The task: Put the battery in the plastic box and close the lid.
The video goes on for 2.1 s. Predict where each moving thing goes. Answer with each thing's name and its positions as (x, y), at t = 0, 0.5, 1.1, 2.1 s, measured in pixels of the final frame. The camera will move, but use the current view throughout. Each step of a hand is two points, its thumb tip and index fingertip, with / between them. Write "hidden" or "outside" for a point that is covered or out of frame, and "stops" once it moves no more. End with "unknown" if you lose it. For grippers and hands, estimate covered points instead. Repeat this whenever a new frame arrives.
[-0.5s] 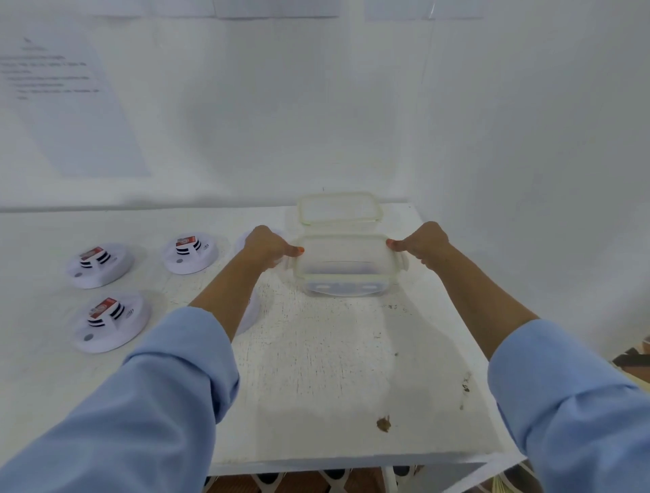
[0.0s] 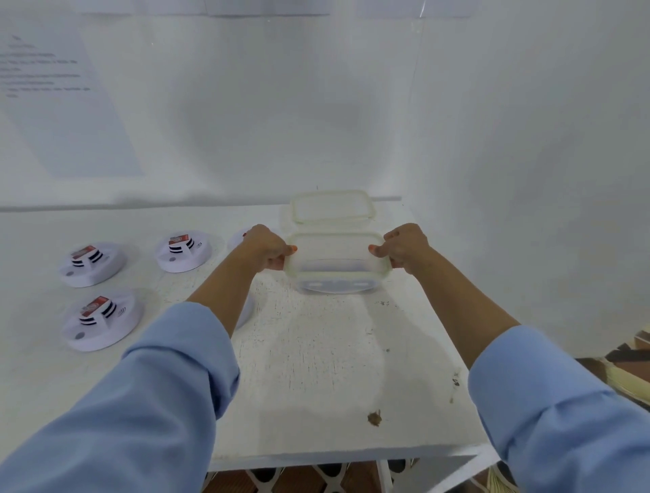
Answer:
left hand: (297, 252)/(288, 251) (337, 285)/(326, 234) (334, 284)/(330, 235) (322, 292)/(320, 254)
right hand: (369, 249)/(387, 245) (347, 228)/(346, 216) (333, 236)/(333, 230) (353, 283)/(351, 255)

